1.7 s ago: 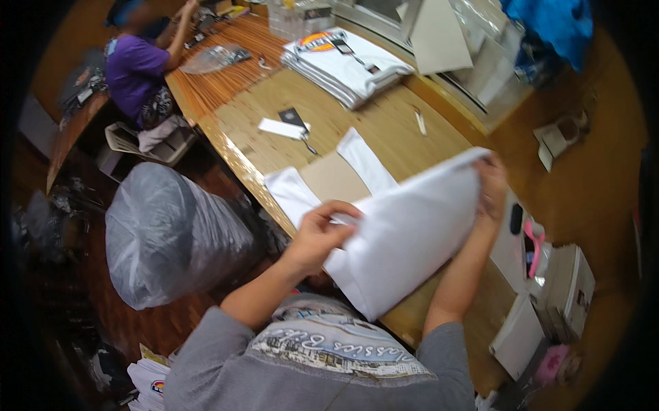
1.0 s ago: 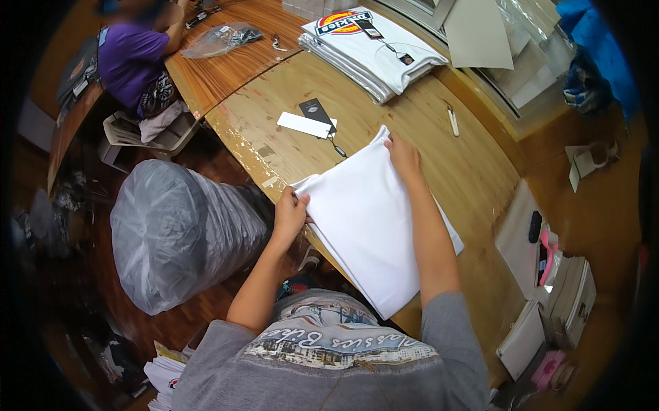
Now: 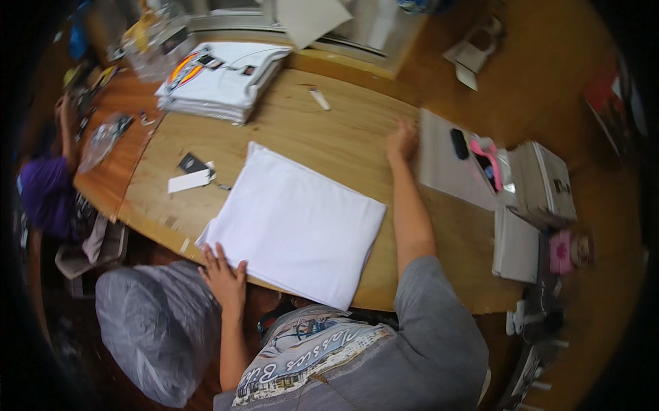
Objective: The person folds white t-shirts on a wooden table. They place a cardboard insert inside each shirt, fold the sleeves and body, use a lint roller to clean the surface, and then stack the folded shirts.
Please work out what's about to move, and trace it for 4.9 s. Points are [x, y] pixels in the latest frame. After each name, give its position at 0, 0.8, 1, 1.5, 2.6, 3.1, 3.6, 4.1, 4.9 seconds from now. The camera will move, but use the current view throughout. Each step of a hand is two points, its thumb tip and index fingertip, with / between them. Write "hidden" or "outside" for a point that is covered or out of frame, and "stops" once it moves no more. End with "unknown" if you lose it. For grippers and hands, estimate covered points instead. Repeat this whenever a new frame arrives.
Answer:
white Dickies sleeveless shirt: [293, 226] [293, 226] [293, 226] [303, 225] [296, 227] [294, 225] [330, 89] [333, 220] [334, 223]
pink lint roller: [491, 162] [489, 150] [399, 119] [289, 146] [419, 182] [426, 181] stops
black and white hang tags: [193, 174] [193, 174] [193, 174] [193, 174] [193, 174] [193, 174] [193, 174] [193, 174] [369, 191]
left hand: [245, 262]/[218, 243] [247, 255]/[222, 231] [254, 261]/[224, 237] [273, 260]/[240, 237] [293, 273]/[254, 247] [231, 235]/[214, 235] [235, 79]/[227, 64] [258, 273]/[269, 268] [355, 215]/[349, 199]
right hand: [400, 132]/[398, 121] [492, 169]/[499, 166] [414, 140]/[415, 131] [324, 127]/[312, 125] [443, 172]/[434, 164] [281, 155]/[288, 144] [442, 68]/[447, 55] [380, 293]/[377, 289] [460, 189]/[456, 174]

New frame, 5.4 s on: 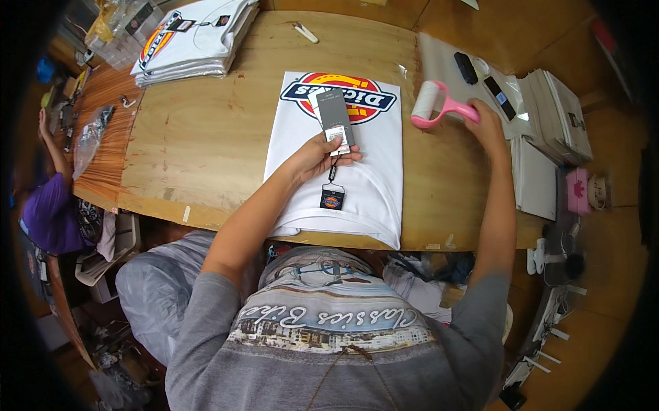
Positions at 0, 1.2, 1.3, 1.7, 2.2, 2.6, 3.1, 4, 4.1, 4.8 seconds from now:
white Dickies sleeveless shirt: [338, 164] [338, 164] [338, 164] [338, 164] [338, 164] [338, 164] [338, 164] [338, 164] [338, 164] [319, 153]
pink lint roller: [438, 106] [344, 73] [312, 142] [285, 128] [319, 79] [368, 252] [452, 221] [486, 192] stops
black and white hang tags: [336, 121] [381, 252] [377, 247] [370, 246] [383, 148] [369, 137] [365, 136] [365, 136] [365, 136] [344, 116]
left hand: [340, 135]/[349, 138] [370, 254]/[393, 250] [369, 253]/[394, 246] [370, 254]/[394, 244] [378, 164]/[383, 147] [357, 143]/[354, 130] [350, 145]/[348, 129] [349, 148]/[345, 135] [345, 141]/[337, 124] [288, 216]/[273, 216]
right hand: [466, 118]/[469, 104] [366, 97]/[367, 91] [345, 143]/[347, 138] [311, 128]/[314, 125] [355, 119]/[354, 91] [386, 293]/[380, 274] [448, 263]/[454, 250] [523, 184]/[522, 183] [525, 179]/[526, 177] [403, 181]/[407, 161]

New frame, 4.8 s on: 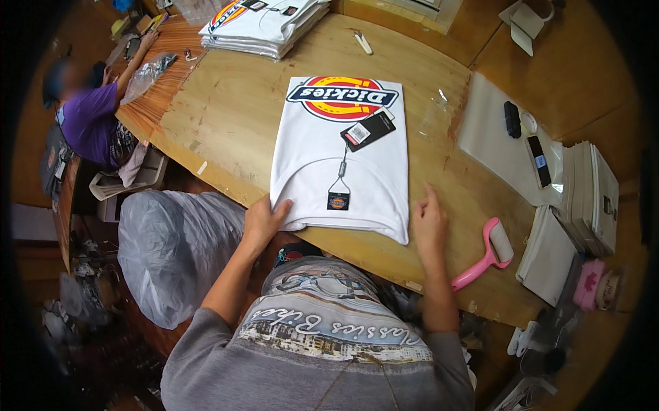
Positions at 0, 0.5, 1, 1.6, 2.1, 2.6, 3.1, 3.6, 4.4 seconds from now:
white Dickies sleeveless shirt: [341, 159] [357, 157] outside [261, 12] stops
pink lint roller: [491, 252] [491, 252] [491, 252] [491, 252] [518, 213] [527, 163] stops
white Dickies sleeveless shirt: [402, 380] [402, 380] [402, 380] [402, 380] [402, 380] [402, 380] [395, 385] outside [320, 389]
left hand: [288, 205]/[277, 200] [338, 238]/[338, 229] [281, 183]/[281, 160] [251, 166]/[251, 149] [300, 208]/[307, 191] [320, 317]/[336, 311] [331, 360]/[346, 363] outside outside
right hand: [409, 211]/[420, 193] [371, 210]/[370, 201] [328, 9]/[334, 3] [373, 68]/[384, 53] [504, 240]/[525, 242] [366, 343]/[364, 347] [344, 336]/[342, 335] outside [362, 353]/[374, 348]

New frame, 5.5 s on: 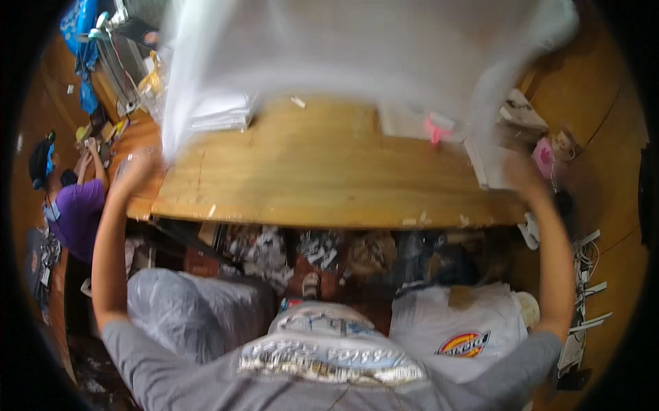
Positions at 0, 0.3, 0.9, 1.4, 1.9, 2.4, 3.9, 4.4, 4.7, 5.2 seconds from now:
pink lint roller: [438, 127] [438, 127] [438, 127] [438, 127] [438, 127] [438, 127] [443, 95] [448, 110] stops
white Dickies sleeveless shirt: [360, 46] [332, 154] [333, 54] [322, 168] [325, 185] [336, 191] [340, 188] [341, 191] [338, 187] [330, 190]
left hand: [123, 137]/[123, 133] [89, 123]/[90, 121] [134, 53]/[134, 44] [175, 189]/[176, 183] [224, 148]/[226, 144] [247, 149]/[241, 145] [266, 150]/[265, 140] [307, 130]/[302, 127] [312, 122]/[306, 121] [263, 148]/[265, 141]
right hand: [539, 147]/[536, 147] [582, 144]/[582, 137] [555, 39]/[551, 20] [535, 212]/[531, 202] [415, 194]/[416, 180] unknown

